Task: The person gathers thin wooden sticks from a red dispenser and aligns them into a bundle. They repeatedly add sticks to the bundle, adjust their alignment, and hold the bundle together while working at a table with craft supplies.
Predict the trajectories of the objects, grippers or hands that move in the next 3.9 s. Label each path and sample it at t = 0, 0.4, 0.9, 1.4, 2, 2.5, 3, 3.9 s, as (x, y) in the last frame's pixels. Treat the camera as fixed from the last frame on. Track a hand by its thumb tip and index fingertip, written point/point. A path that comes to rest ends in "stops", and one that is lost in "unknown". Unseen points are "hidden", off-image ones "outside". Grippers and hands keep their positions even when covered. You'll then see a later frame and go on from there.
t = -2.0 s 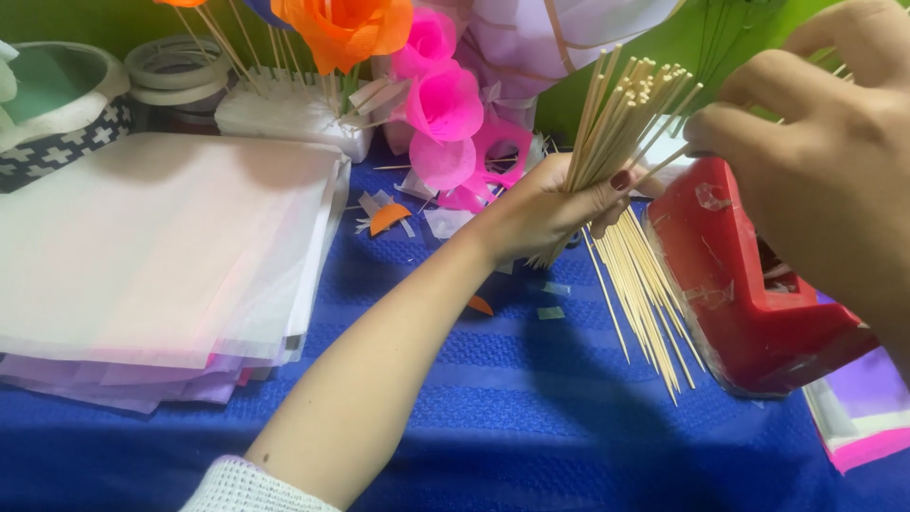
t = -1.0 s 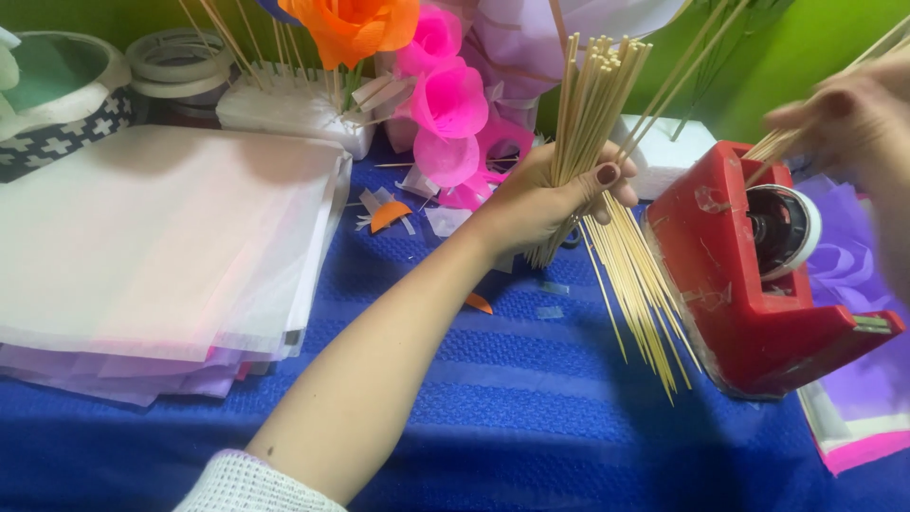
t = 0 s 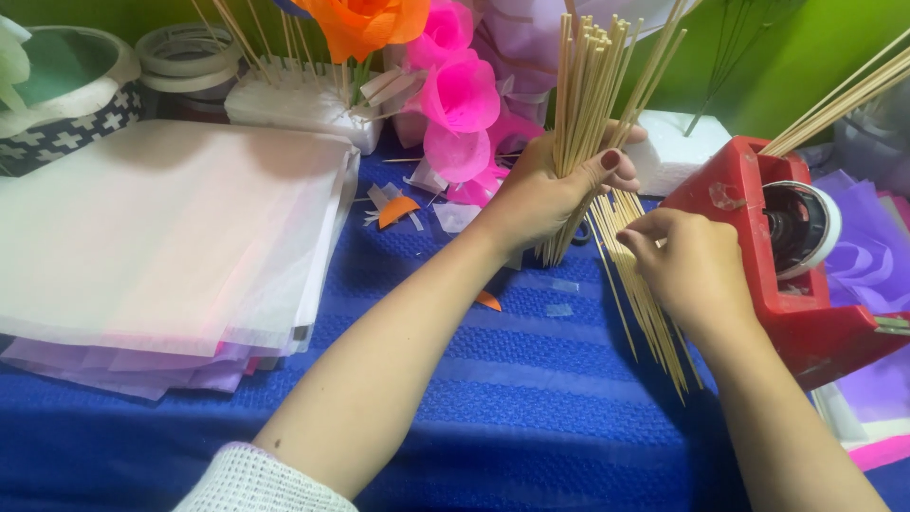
few thin wooden sticks: hidden hidden (678, 197) (682, 195) (638, 192) (631, 184) (627, 184) (617, 176)
left hand: (626, 151)/(641, 145) (624, 156)/(638, 150) (618, 146)/(628, 147) (627, 149)/(639, 147) (657, 161)/(653, 146) (647, 151)/(648, 148) (638, 155)/(647, 145) (625, 145)/(639, 141)
right hand: (623, 234)/(624, 234) (623, 255)/(633, 280) (676, 208)/(672, 216) (678, 219)/(669, 221) (636, 207)/(630, 206) (636, 190)/(638, 187) (696, 37)/(687, 50) (643, 185)/(644, 171)

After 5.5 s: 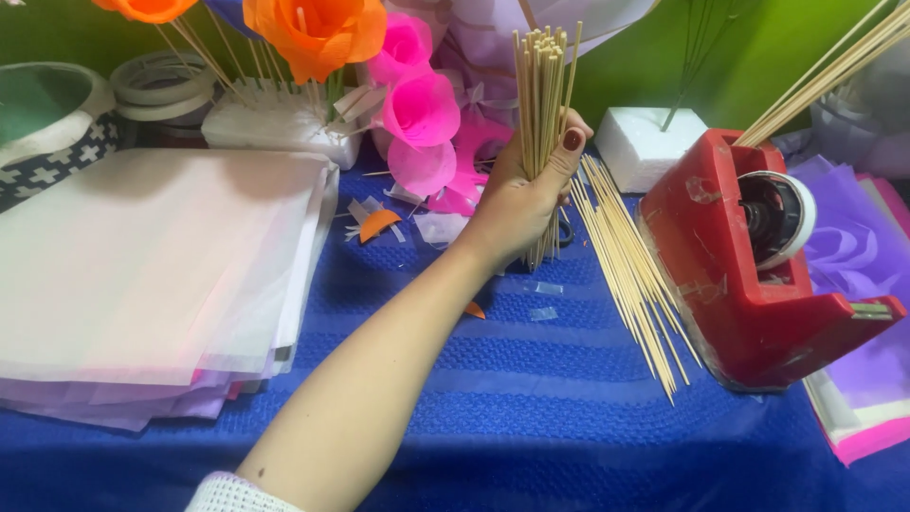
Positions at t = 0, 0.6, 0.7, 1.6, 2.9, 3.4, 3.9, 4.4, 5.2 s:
thick bundle of wooden sticks: (540, 142) (578, 151) (592, 151) (834, 90) (808, 73) (810, 78) (812, 83) stops
left hand: (579, 128)/(590, 130) (614, 169)/(587, 183) (627, 186)/(596, 190) (587, 154)/(593, 190) (585, 159)/(593, 196) stops

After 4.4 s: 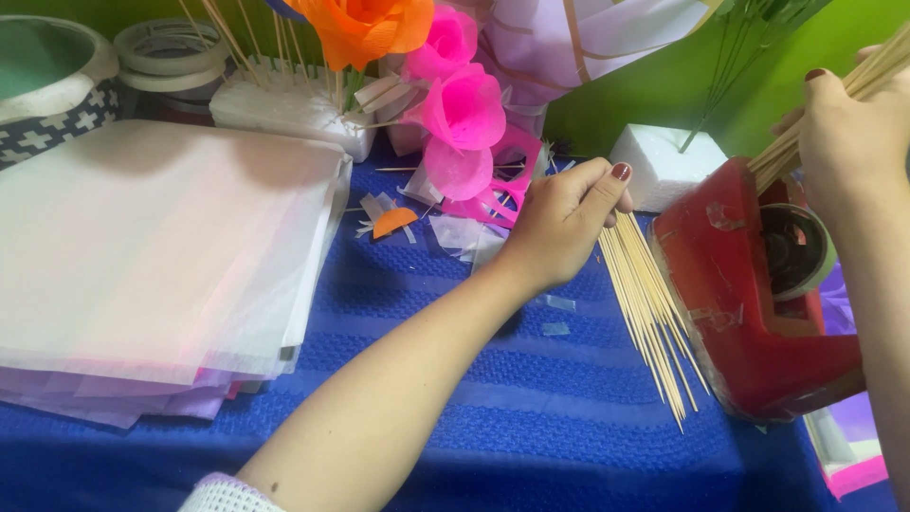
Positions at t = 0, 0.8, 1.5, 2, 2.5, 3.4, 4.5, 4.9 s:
thick bundle of wooden sticks: (839, 111) (836, 118) (847, 116) (864, 123) (743, 142) (609, 174) (573, 162) (567, 161)
smaller bunch of wooden sticks: (880, 112) (880, 112) (880, 112) (880, 112) (880, 112) (880, 112) (880, 112) (844, 82)
left hand: (622, 171)/(623, 214) (624, 171)/(626, 214) (623, 168)/(626, 212) (614, 162)/(623, 204) (591, 132)/(617, 96) (651, 184)/(646, 151) (608, 165)/(606, 143) (601, 166)/(601, 154)
right hand: (828, 76)/(856, 61) (841, 77)/(840, 81) outside/(882, 41) (870, 11)/(854, 32) (757, 48)/(760, 48) (538, 225)/(541, 221) (831, 131)/(825, 131) (794, 104)/(780, 115)

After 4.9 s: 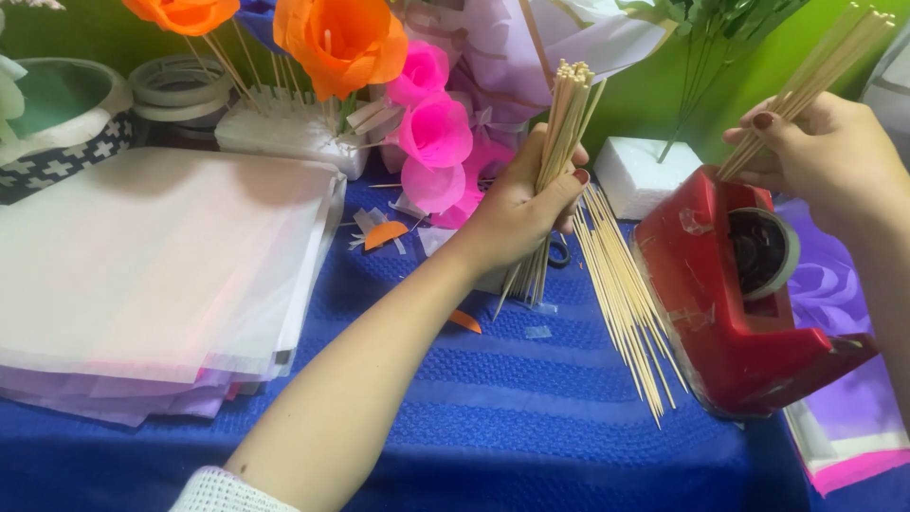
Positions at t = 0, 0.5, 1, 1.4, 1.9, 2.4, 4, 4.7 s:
thick bundle of wooden sticks: (552, 171) (564, 174) (559, 158) (553, 160) (547, 159) (547, 159) (526, 140) (524, 135)
smaller bunch of wooden sticks: (799, 92) (831, 96) (617, 181) (575, 177) (606, 171) (636, 185) hidden (781, 107)
left hand: (582, 174)/(582, 163) (592, 156)/(607, 158) (589, 142)/(603, 148) (594, 143)/(605, 132) (587, 150)/(587, 149) (573, 148)/(587, 150) (543, 135)/(559, 142) (541, 137)/(556, 146)
right hand: (766, 113)/(754, 123) (798, 92)/(773, 113) (585, 186)/(583, 185) (553, 227)/(546, 213) (556, 219)/(557, 210) (587, 221)/(587, 205) unknown

